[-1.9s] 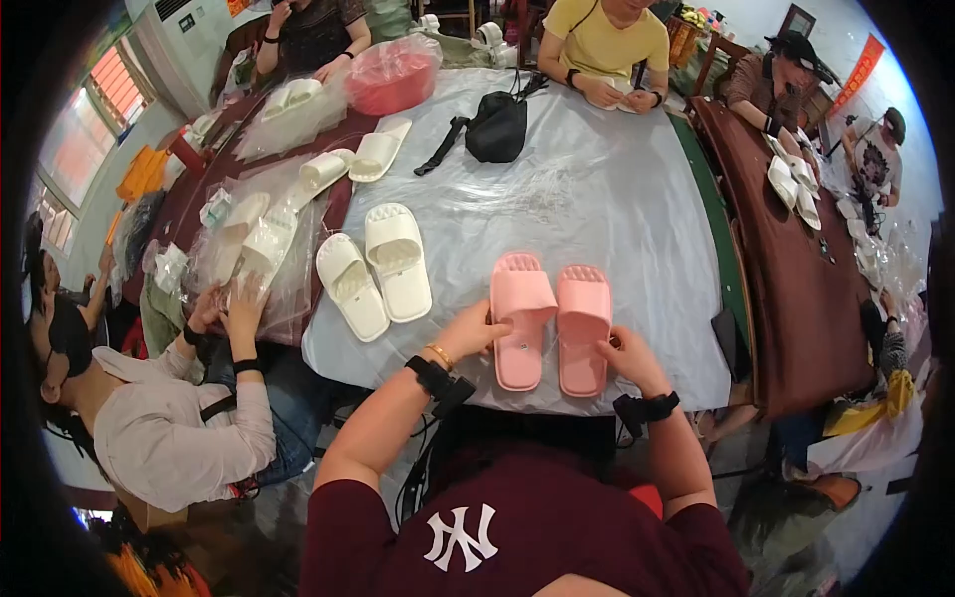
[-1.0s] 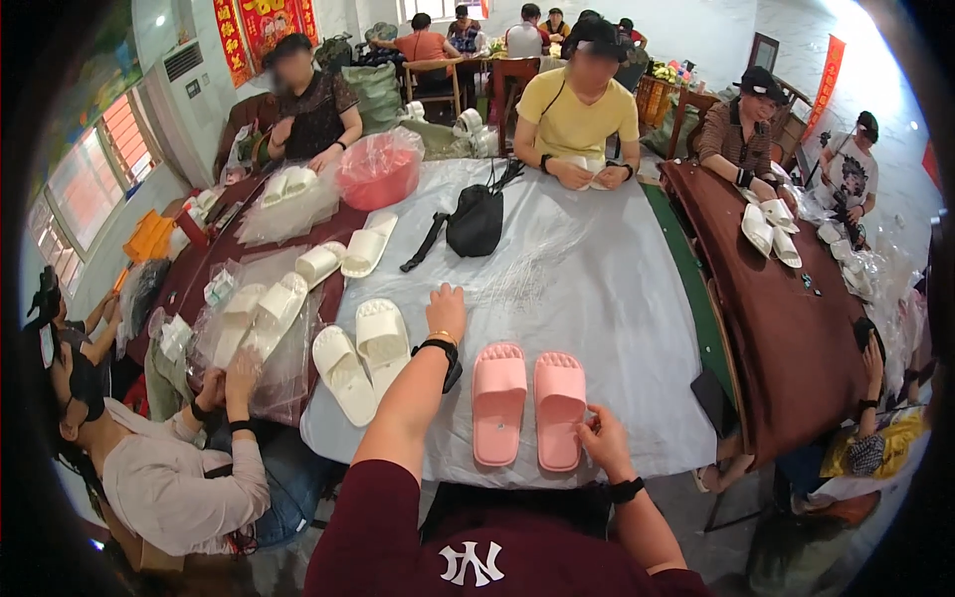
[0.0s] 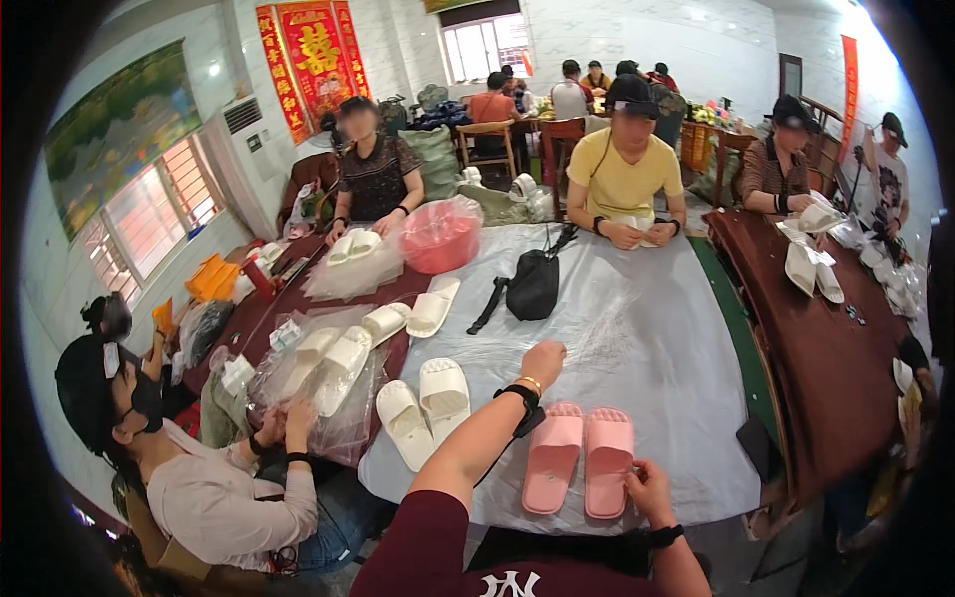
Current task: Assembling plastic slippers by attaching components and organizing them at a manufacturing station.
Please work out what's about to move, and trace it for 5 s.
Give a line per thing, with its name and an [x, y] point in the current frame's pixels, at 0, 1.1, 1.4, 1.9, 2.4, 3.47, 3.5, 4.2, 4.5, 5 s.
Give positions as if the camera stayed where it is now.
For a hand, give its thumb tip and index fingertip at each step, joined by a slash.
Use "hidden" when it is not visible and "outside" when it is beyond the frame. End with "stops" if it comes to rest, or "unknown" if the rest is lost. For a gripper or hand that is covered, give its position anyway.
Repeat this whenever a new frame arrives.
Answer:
thin clear plastic tie: [569, 352] [603, 471] [593, 491] [576, 521] [579, 502] [582, 504] [582, 505] [581, 509] [578, 522] [572, 542]
left hand: [563, 353]/[562, 355] [586, 483]/[594, 474] [569, 473]/[578, 461] [541, 519]/[552, 511] [541, 501]/[548, 493] [564, 512]/[568, 505] [564, 513]/[568, 505] [560, 513]/[563, 506] [541, 495]/[544, 488] [546, 532]/[548, 525]
right hand: [628, 476]/[632, 465] [608, 479]/[607, 468] [617, 482]/[616, 480] [601, 528]/[604, 525] [607, 515]/[609, 496] [594, 513]/[594, 507] [594, 513]/[594, 508] [595, 518]/[595, 514] [595, 514]/[598, 511] [596, 546]/[599, 543]

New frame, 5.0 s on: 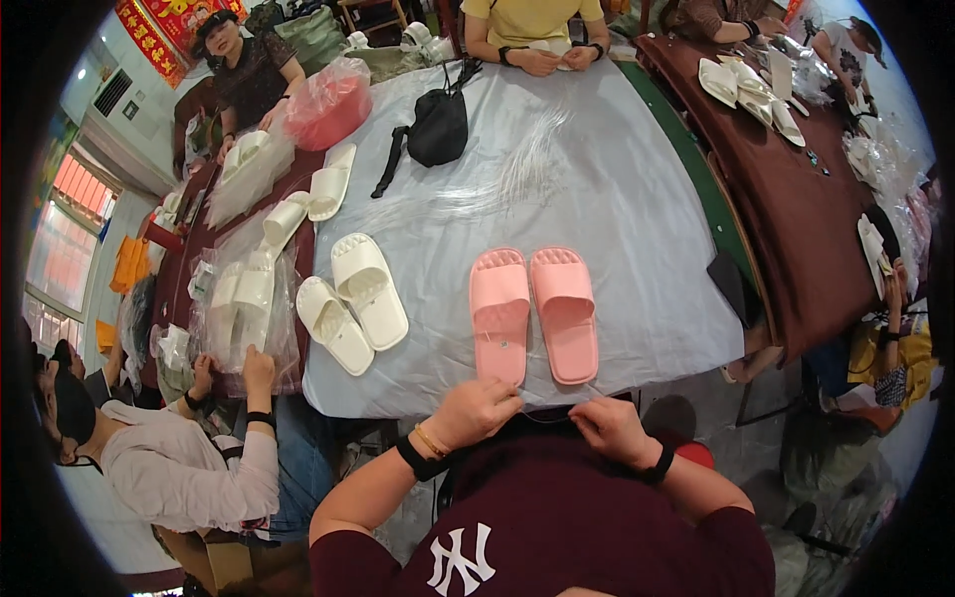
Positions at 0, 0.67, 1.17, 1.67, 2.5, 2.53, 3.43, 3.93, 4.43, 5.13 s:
pink slipper: [500, 315] [500, 315] [500, 315] [500, 315] [503, 329] [503, 329] [480, 342] stops
thin clear plastic tie: [548, 419] [542, 330] hidden hidden hidden hidden hidden [573, 378] hidden hidden
left hand: [515, 412]/[516, 404] [509, 334]/[519, 322] [498, 342]/[505, 326] [458, 277]/[462, 285] [461, 291]/[457, 313] [459, 292]/[455, 313] [554, 348]/[550, 341] [556, 383]/[552, 377] [535, 367]/[532, 352] [454, 266]/[452, 283]
right hand: [575, 419]/[578, 416] [567, 342]/[570, 344] [553, 336]/[560, 339] [550, 321]/[552, 321] [581, 343]/[584, 348] [583, 343]/[586, 348] [602, 349]/[605, 349] [593, 366]/[597, 366] [582, 358]/[585, 359] [586, 290]/[583, 277]

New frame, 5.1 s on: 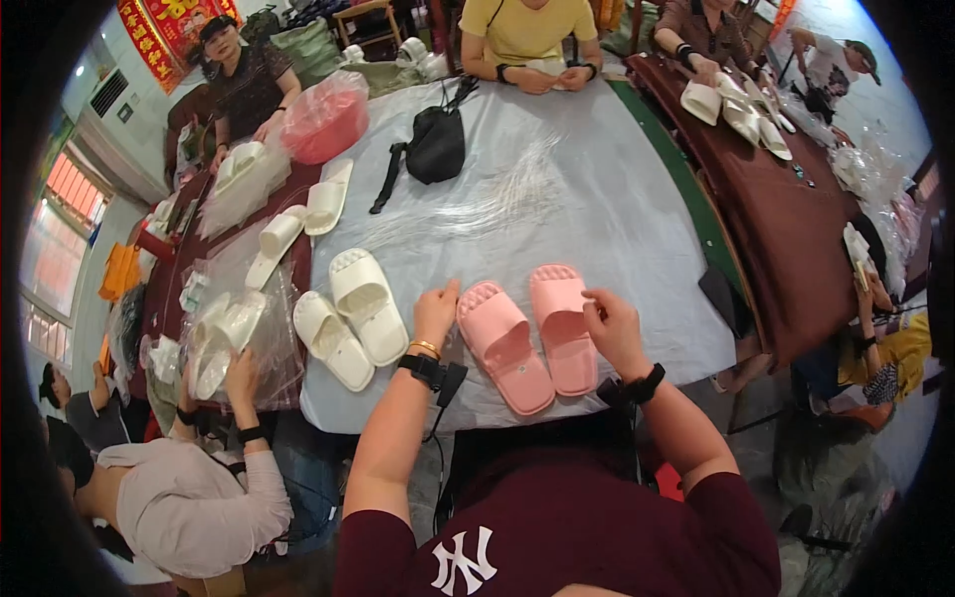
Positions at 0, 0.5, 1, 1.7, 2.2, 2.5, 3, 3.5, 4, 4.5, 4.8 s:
left hand: [454, 286]/[451, 303] [474, 283]/[474, 283] [516, 282]/[520, 282] [523, 290]/[524, 289] stops
right hand: [585, 310]/[582, 298] [578, 268]/[577, 261] [543, 277]/[538, 276] stops

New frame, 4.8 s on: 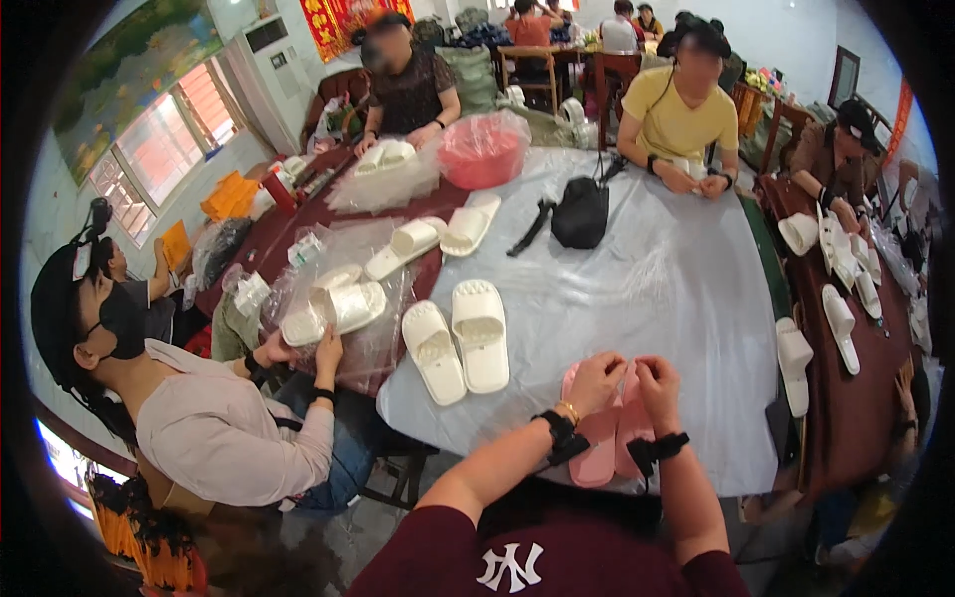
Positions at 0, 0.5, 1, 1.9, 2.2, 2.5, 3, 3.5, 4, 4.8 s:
pink slipper: [592, 428] [592, 428] [592, 428] [592, 428] [592, 428] [586, 432] [545, 388] [408, 303] [415, 311] [415, 311]
pink slipper: [633, 424] [633, 424] [633, 424] [633, 424] [633, 424] [633, 424] [590, 417] [460, 329] [459, 340] [468, 346]
white slipper: [792, 363] [792, 363] [792, 363] [792, 363] [792, 363] [792, 363] [792, 363] [788, 352] [812, 313] [575, 424]
white slipper: [840, 327] [840, 327] [840, 327] [840, 327] [840, 327] [840, 327] [840, 327] [840, 327] [840, 327] [632, 366]
left hand: [624, 367]/[622, 367] [626, 370]/[625, 367] [627, 372]/[627, 371] [632, 378]/[630, 369] [635, 380]/[634, 371] [626, 391]/[617, 378] [574, 399]/[559, 404] [437, 312]/[428, 312] [483, 348]/[471, 320] [573, 421]/[560, 385]
right hand: [641, 368]/[638, 366] [638, 369]/[636, 370] [635, 373]/[635, 375] [637, 376]/[638, 375] [641, 373]/[640, 373] [664, 364]/[666, 358] [682, 382]/[688, 371] [778, 355]/[778, 349] [806, 343]/[810, 325] [645, 407]/[664, 366]

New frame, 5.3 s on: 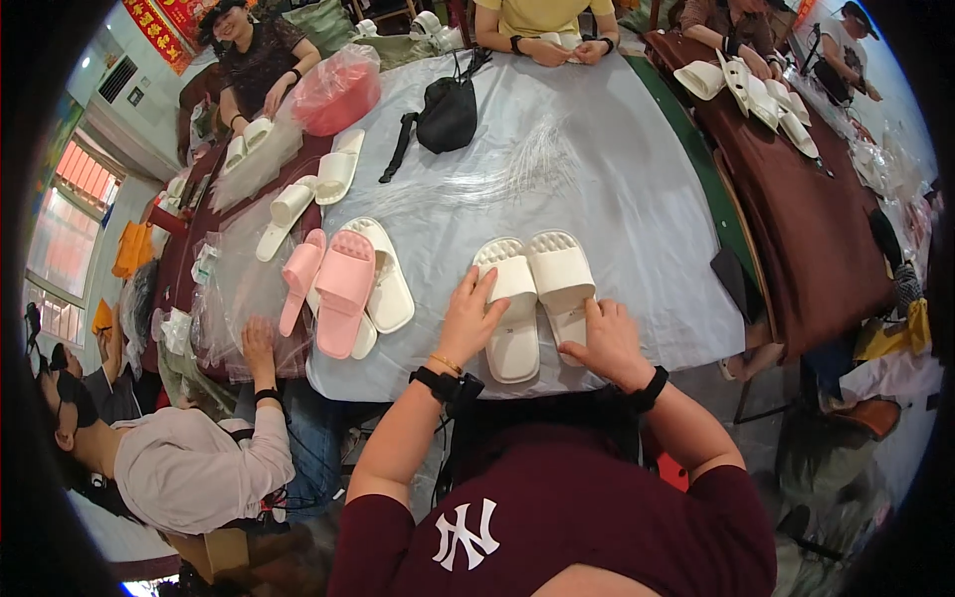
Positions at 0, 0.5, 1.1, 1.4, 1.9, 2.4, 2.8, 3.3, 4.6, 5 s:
thin clear plastic tie: hidden hidden [475, 192] [423, 133] [558, 328] [555, 378] [558, 395] [558, 393] hidden hidden
left hand: [504, 302]/[489, 271] [477, 226]/[471, 215] [471, 203]/[470, 204] [421, 126]/[424, 129] [548, 337]/[549, 331] [527, 376]/[529, 368] [533, 398]/[532, 391] [533, 393]/[531, 387] [469, 247]/[461, 266] [493, 241]/[491, 240]
right hand: [567, 346]/[592, 304] [594, 321]/[600, 305] [593, 322]/[600, 307] [602, 311]/[603, 303] [568, 341]/[564, 321] [580, 383]/[582, 381] [585, 404]/[587, 402] [582, 394]/[584, 392] [582, 240]/[581, 234] [594, 223]/[590, 223]

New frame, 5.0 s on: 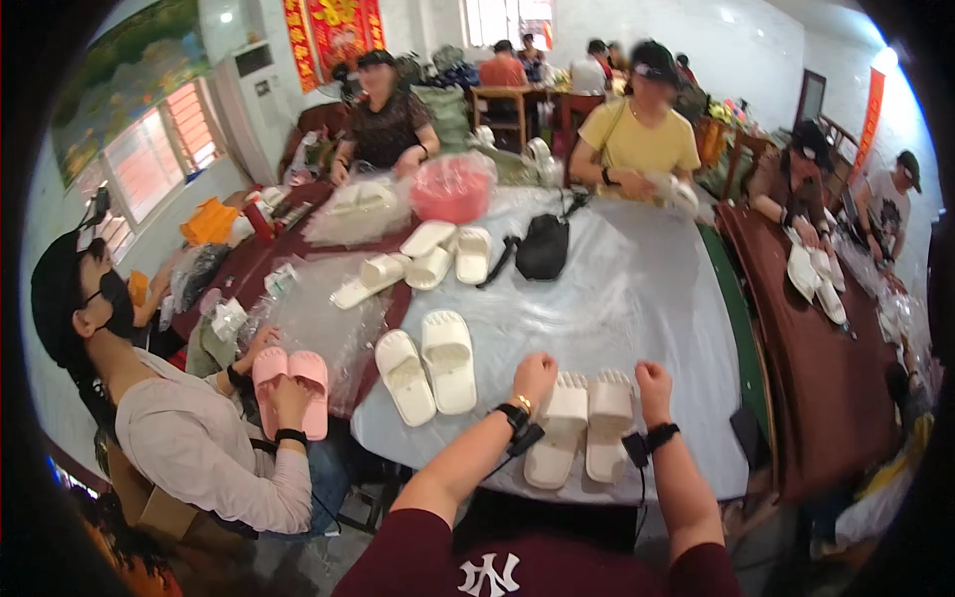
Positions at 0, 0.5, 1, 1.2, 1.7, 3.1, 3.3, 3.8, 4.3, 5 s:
white slipper: [557, 430] [557, 430] [557, 430] [557, 430] [557, 430] [557, 430] [557, 430] [557, 430] [557, 430] [541, 418]
white slipper: [609, 424] [609, 424] [609, 424] [609, 424] [609, 424] [609, 424] [609, 424] [609, 424] [609, 424] [589, 423]
left hand: [553, 363]/[551, 363] [586, 374]/[585, 375] [585, 376]/[584, 377] [585, 374]/[585, 376] [585, 378]/[584, 381] [601, 387]/[599, 379] [600, 389]/[600, 382] [599, 386]/[597, 379] [602, 387]/[597, 382] [578, 418]/[561, 420]
right hand: [639, 367]/[636, 367] [605, 373]/[602, 366] [605, 372]/[600, 368] [606, 370]/[601, 365] [597, 379]/[596, 378] [599, 381]/[597, 385] [600, 381]/[597, 386] [606, 378]/[604, 384] [605, 379]/[603, 384] [623, 416]/[620, 413]

